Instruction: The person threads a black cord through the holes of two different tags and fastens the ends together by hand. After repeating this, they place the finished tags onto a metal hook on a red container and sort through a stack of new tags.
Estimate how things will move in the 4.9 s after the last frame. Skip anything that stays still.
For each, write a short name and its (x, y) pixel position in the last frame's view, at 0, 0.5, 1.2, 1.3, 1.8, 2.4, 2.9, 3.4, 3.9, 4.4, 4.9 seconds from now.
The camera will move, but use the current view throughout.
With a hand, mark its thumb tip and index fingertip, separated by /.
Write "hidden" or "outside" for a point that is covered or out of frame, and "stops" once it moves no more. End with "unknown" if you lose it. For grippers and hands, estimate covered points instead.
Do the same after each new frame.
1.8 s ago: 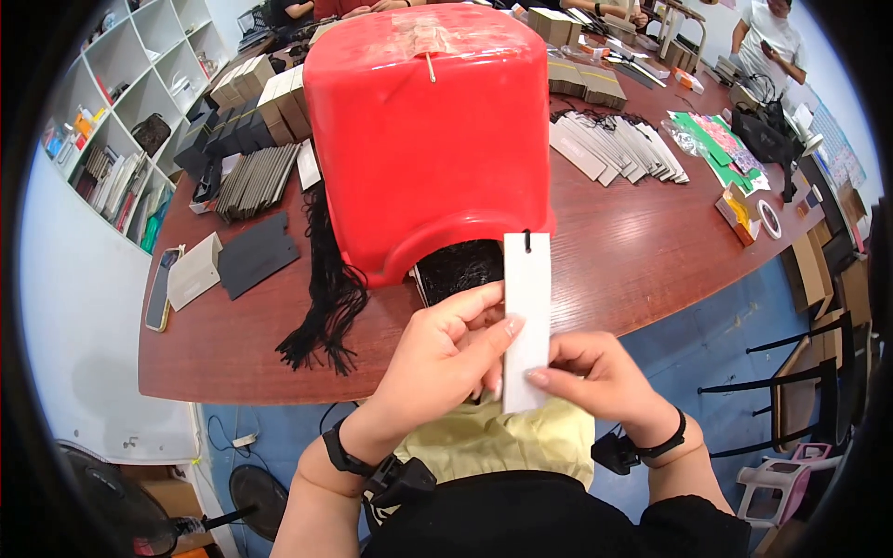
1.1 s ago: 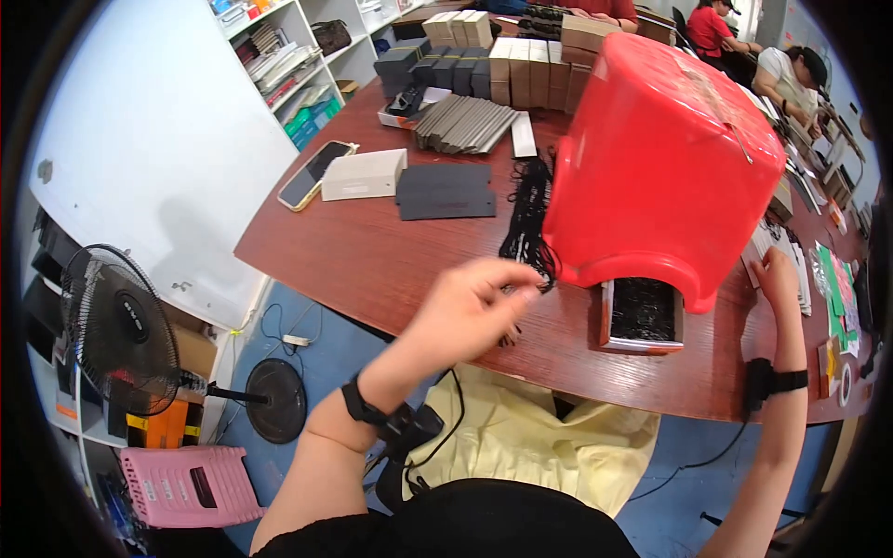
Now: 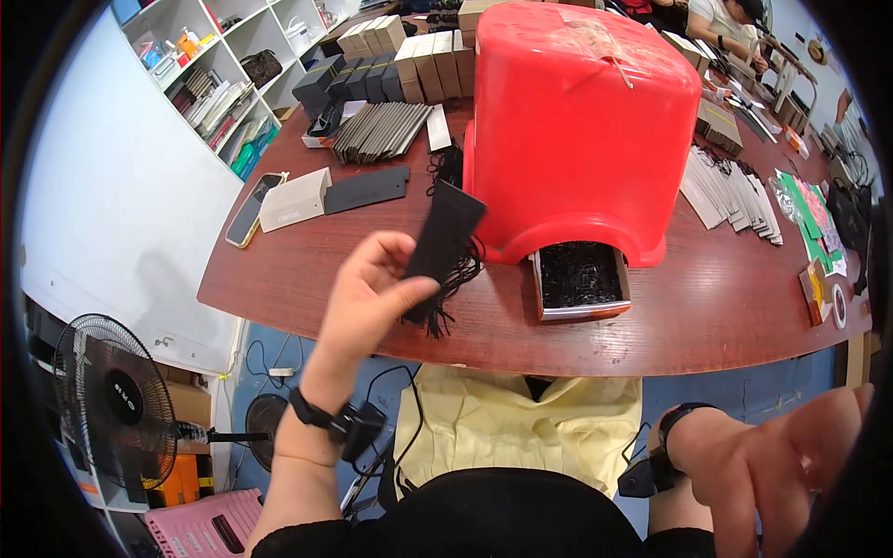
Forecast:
stack of black tags: (442, 251) (508, 316) (491, 304) (496, 310) (583, 334) (599, 347) (604, 346) (681, 243) (691, 176) (688, 132) (686, 141)
stack of light grey tags: (294, 199) (294, 199) (294, 199) (294, 199) (295, 201) (297, 198) (412, 251) (499, 210) (517, 184) (576, 134) (563, 127)
left hand: (432, 285)/(419, 247) (495, 353)/(484, 307) (484, 354)/(460, 304) (483, 362)/(458, 313) (291, 227)/(286, 190) (279, 223)/(274, 203) (411, 249)/(427, 239) (546, 251)/(527, 217) (558, 218)/(529, 186) (599, 173)/(573, 135) (589, 154)/(562, 129)

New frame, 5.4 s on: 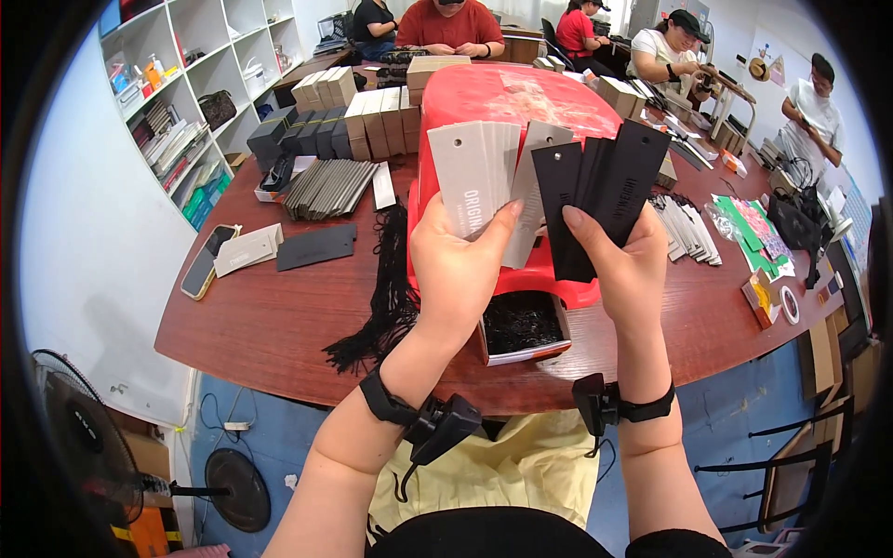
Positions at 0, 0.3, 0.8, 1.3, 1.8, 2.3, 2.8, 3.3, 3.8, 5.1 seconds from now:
stack of black tags: (597, 193) (591, 190) (599, 179) (655, 197) (608, 201) (606, 196) (596, 196) (586, 182) (590, 183) (592, 194)
stack of light grey tags: (488, 181) (469, 186) (497, 183) (494, 176) (491, 176) (489, 176) (486, 174) (454, 188) (486, 189) (489, 177)
left hand: (515, 204)/(496, 188) (493, 212)/(474, 192) (524, 213)/(499, 187) (520, 200)/(499, 174) unknown
right hand: (568, 214)/(578, 193) (565, 209)/(569, 190) (566, 191)/(570, 171) (619, 210)/(628, 196) (565, 231)/(573, 204) (575, 215)/(588, 175) (573, 210)/(584, 175) (563, 191)/(576, 160) (562, 191)/(576, 156) (569, 202)/(572, 194)

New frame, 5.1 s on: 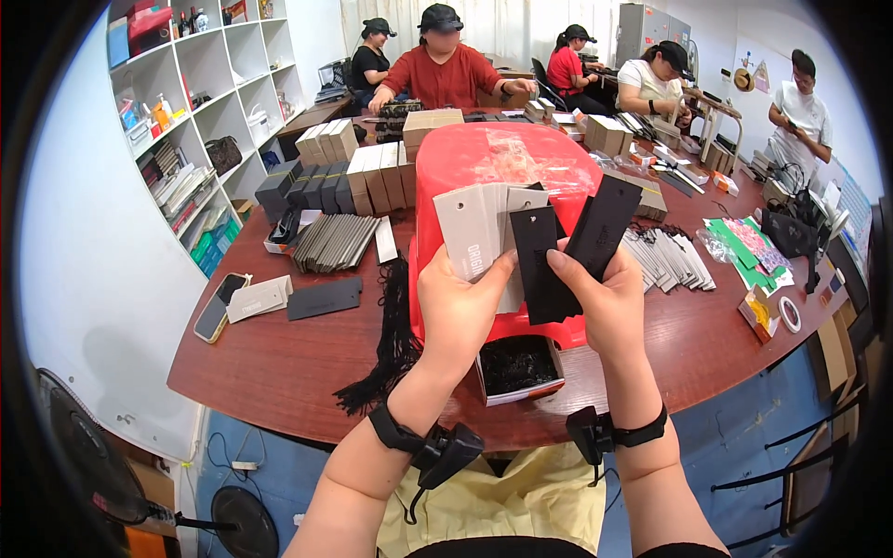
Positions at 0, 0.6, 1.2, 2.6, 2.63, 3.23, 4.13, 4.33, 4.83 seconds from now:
stack of black tags: (575, 244) (582, 238) (603, 245) (582, 235) (583, 234) (630, 253) (572, 243) (566, 243) (576, 242)
stack of light grey tags: (481, 234) (500, 259) (491, 234) (504, 247) (505, 248) (495, 252) (446, 241) (447, 244) (503, 250)
left hand: (512, 252)/(499, 239) (516, 288)/(491, 255) (515, 252)/(500, 234) (522, 265)/(503, 244) (522, 266)/(503, 245) (512, 267)/(500, 250) (481, 252)/(464, 232) (461, 255)/(448, 246) (516, 267)/(502, 253)
right hand: (553, 254)/(557, 246) (554, 242)/(556, 232) (584, 242)/(581, 234) (558, 238)/(563, 230) (557, 239)/(561, 231) (604, 263)/(606, 247) (553, 246)/(551, 237) stops

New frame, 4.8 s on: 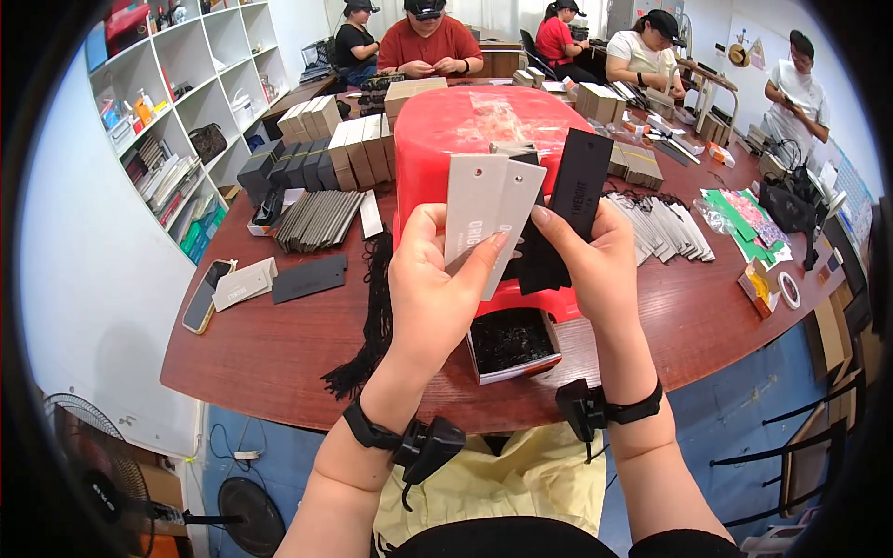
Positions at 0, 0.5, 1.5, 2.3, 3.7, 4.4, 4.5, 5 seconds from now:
stack of black tags: (567, 206) (577, 204) (558, 205) (611, 195) (541, 242) stops
stack of light grey tags: (488, 216) (488, 208) (447, 204) (482, 207) (513, 217) stops
black cord: hidden hidden hidden hidden hidden (395, 348) (406, 334) (408, 315)
left hand: (502, 234)/(486, 219) (499, 224)/(478, 216) (464, 231)/(451, 209) (494, 219)/(480, 211) (490, 261)/(438, 296) (382, 352)/(385, 340) (391, 343)/(395, 329) (409, 312)/(404, 306)
right hand: (538, 211)/(537, 203) (566, 202)/(562, 198) (542, 213)/(556, 216) (611, 197)/(586, 203) (561, 254)/(585, 284) (515, 371)/(526, 372) (510, 380)/(521, 380) (505, 403)/(508, 402)

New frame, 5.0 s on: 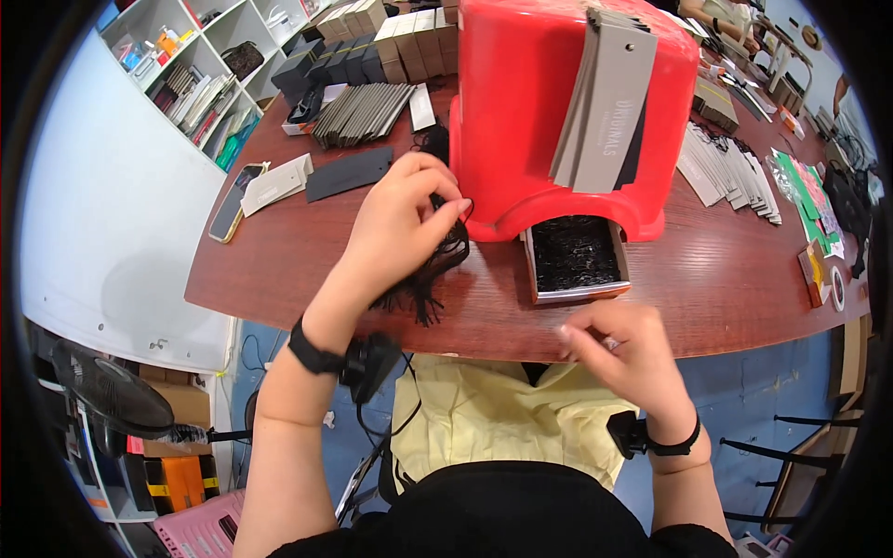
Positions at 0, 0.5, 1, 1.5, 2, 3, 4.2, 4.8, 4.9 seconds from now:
black cord: (462, 216) (588, 343) (623, 313) (627, 292) (630, 269) (586, 307) (551, 260) (562, 270) (561, 270)
left hand: (464, 214)/(458, 206) (543, 382)/(550, 374) (537, 360)/(554, 331) (600, 270)/(618, 258) (572, 253)/(593, 238) (552, 303)/(564, 282) (553, 262)/(558, 253) (567, 272)/(566, 266) (565, 271)/(564, 266)
right hand: (564, 334)/(566, 333) (603, 307)/(571, 319) (616, 301)/(585, 334) (595, 293)/(580, 315) (588, 256)/(561, 283) (546, 311)/(536, 325) (598, 264)/(598, 247) (604, 255)/(613, 237) (604, 255)/(614, 236)

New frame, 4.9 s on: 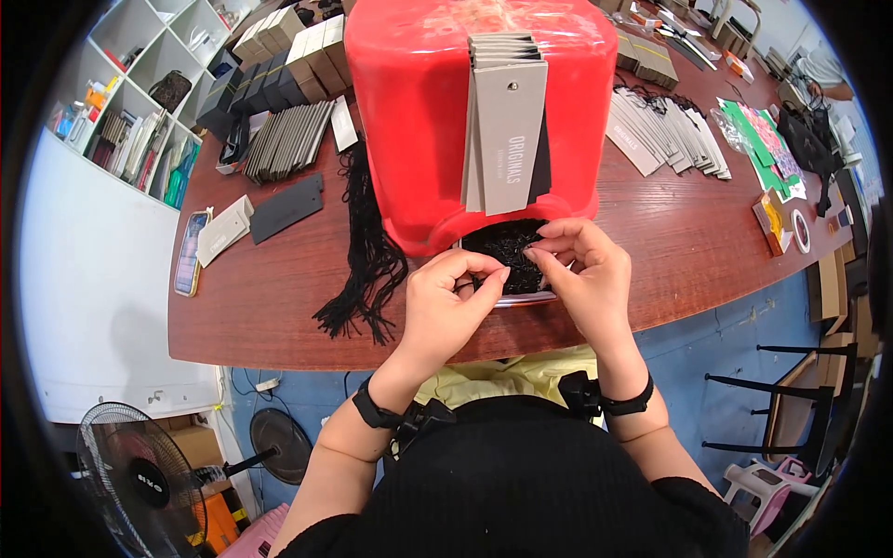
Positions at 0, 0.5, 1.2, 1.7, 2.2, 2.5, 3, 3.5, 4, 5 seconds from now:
black cord: (495, 275) (498, 263) (479, 248) (498, 270) (485, 280) (486, 279) (488, 270) (498, 269) (524, 267) (547, 290)
left hand: (499, 275)/(498, 271) (495, 267)/(497, 259) (478, 253)/(486, 241) (505, 272)/(507, 258) (502, 274)/(507, 245) (499, 269)/(503, 243) (497, 262)/(498, 245) (497, 272)/(500, 255) (516, 279)/(517, 257) (534, 296)/(540, 284)
right hand: (536, 253)/(543, 234) (522, 266)/(530, 246) (539, 259)/(539, 240) (526, 278)/(530, 259) (497, 285)/(500, 267) (491, 278)/(497, 268) (528, 274)/(536, 264) (548, 267)/(552, 257) (585, 238)/(613, 242) (547, 257)/(586, 246)

